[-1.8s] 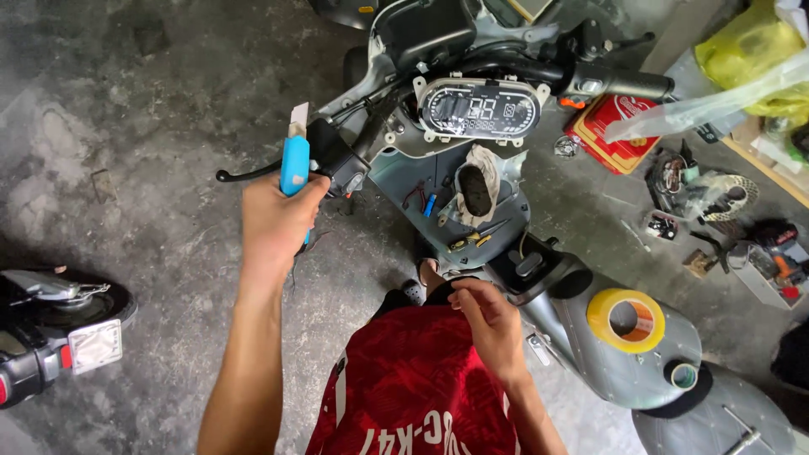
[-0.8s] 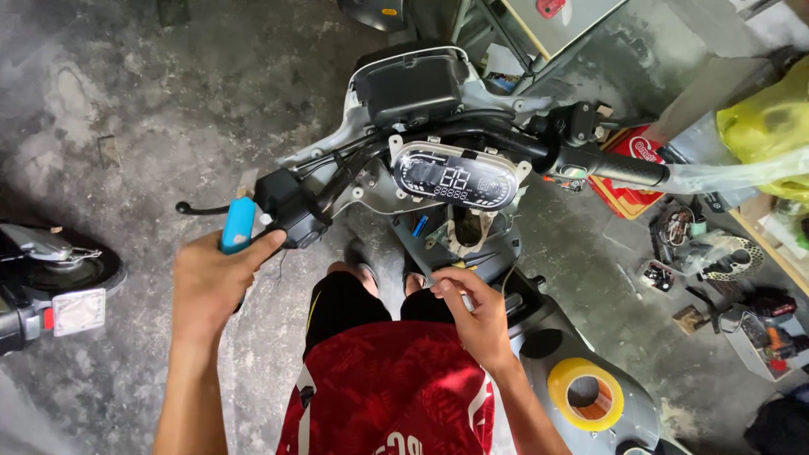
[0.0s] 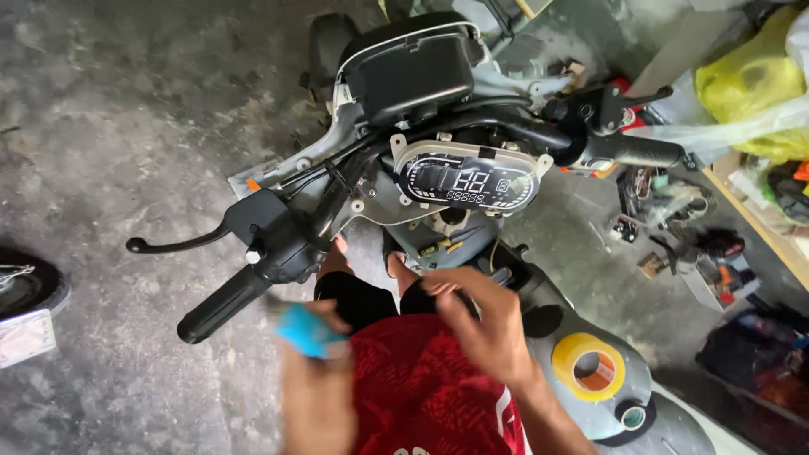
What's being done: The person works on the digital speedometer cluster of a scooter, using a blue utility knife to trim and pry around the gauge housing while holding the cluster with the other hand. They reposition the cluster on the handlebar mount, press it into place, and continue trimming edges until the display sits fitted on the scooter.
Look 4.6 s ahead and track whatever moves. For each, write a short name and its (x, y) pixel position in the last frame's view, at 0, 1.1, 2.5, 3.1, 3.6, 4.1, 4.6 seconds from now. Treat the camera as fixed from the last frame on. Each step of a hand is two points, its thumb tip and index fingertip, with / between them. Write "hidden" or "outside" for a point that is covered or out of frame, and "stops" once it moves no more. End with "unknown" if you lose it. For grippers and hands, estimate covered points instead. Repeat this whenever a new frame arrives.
blue utility knife: (311, 331) (403, 262) (409, 186) stops
digital speedometer cluster: (469, 181) (473, 167) stops
left hand: (335, 338)/(325, 310) (419, 259)/(420, 259) (433, 158)/(430, 185) (435, 159)/(427, 185) stops
right hand: (446, 290)/(441, 269) (453, 213)/(467, 131) (434, 179)/(506, 138) stops

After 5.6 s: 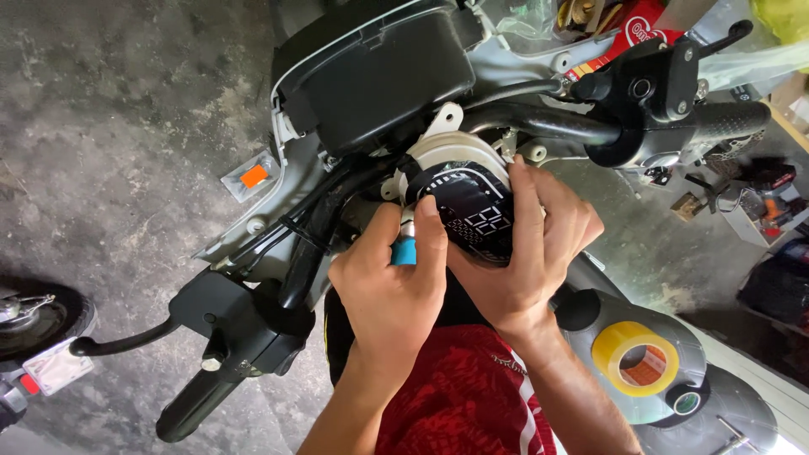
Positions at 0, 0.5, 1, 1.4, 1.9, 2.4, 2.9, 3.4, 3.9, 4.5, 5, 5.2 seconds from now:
blue utility knife: (403, 250) (405, 249) (407, 250) (408, 251) (409, 252) (411, 253) (411, 254) (407, 252) (415, 260) (375, 294) (371, 293) (370, 300)
left hand: (431, 204)/(407, 254) (432, 202)/(411, 250) (435, 203)/(412, 249) (436, 205)/(413, 248) (436, 207)/(414, 247) (438, 207)/(416, 244) (438, 207)/(419, 235) (435, 204)/(415, 231) (445, 212)/(418, 247) (448, 221)/(418, 260) stops
right hand: (435, 207)/(515, 165) (434, 204)/(518, 164) (435, 205)/(516, 162) (438, 207)/(513, 165) (441, 207)/(510, 167) (440, 206)/(509, 167) (445, 205)/(507, 169) (450, 229)/(513, 158) (479, 210)/(486, 199) (451, 212)/(459, 187) (450, 207)/(451, 197) (445, 208)/(454, 182)

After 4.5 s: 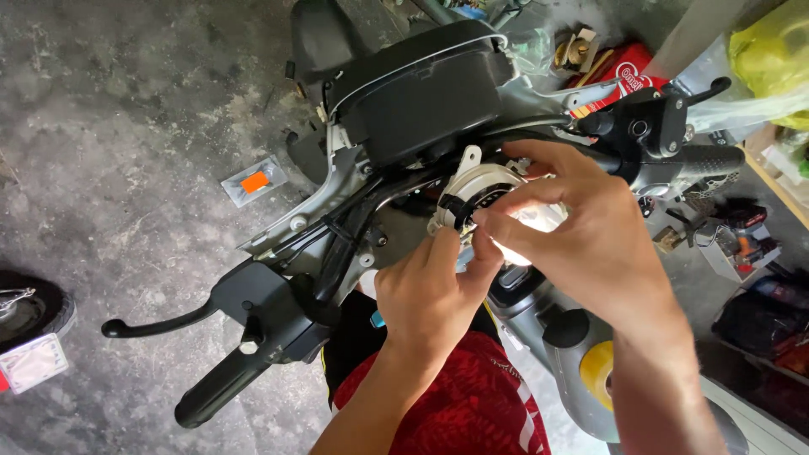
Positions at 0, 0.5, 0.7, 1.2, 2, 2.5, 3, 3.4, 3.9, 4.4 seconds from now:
blue utility knife: (411, 288) (406, 287) (405, 294) (395, 323) (400, 302) (413, 227) (415, 193) (426, 187) stops
digital speedometer cluster: (506, 215) (496, 206) (496, 209) (504, 207) (500, 215) (513, 198) (510, 193) (506, 195) stops
left hand: (482, 228)/(453, 260) (483, 224)/(453, 256) (483, 224)/(454, 254) (466, 257)/(450, 268) (410, 316)/(405, 278) (442, 234)/(422, 209) (435, 212)/(427, 177) (432, 210)/(421, 179) (424, 214)/(412, 188) (426, 212)/(413, 189)
right hand: (491, 218)/(497, 197) (491, 213)/(490, 205) (485, 214)/(491, 193) (487, 215)/(495, 202) (479, 225)/(489, 212) (483, 218)/(491, 208) (477, 217)/(490, 203) (474, 218)/(487, 205) stops

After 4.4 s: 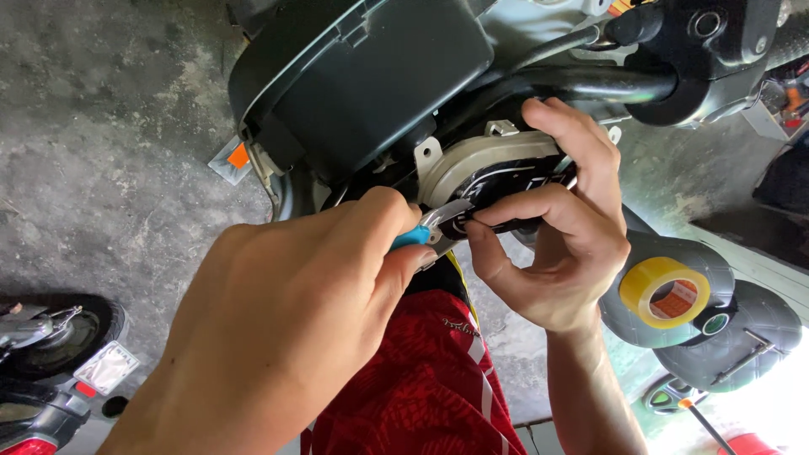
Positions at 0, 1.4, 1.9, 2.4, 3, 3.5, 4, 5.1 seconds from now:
blue utility knife: (407, 238) (406, 230) (411, 225) hidden hidden hidden (248, 402) (426, 257)
digital speedometer cluster: (509, 183) (518, 181) (516, 180) (515, 178) (516, 176) (513, 176) (518, 176) (515, 166)
left hand: (415, 258)/(390, 240) (378, 269)/(375, 247) (377, 284)/(374, 253) (374, 280)/(367, 266) (381, 283)/(370, 275) (382, 295)/(376, 279) (332, 363)/(316, 311) (479, 209)/(453, 213)
right hand: (474, 224)/(486, 211) (474, 221)/(480, 210) (477, 217)/(480, 213) (470, 215)/(480, 210) (474, 212)/(481, 209) (487, 215)/(488, 209) (699, 178)/(691, 173) (582, 161)/(654, 118)

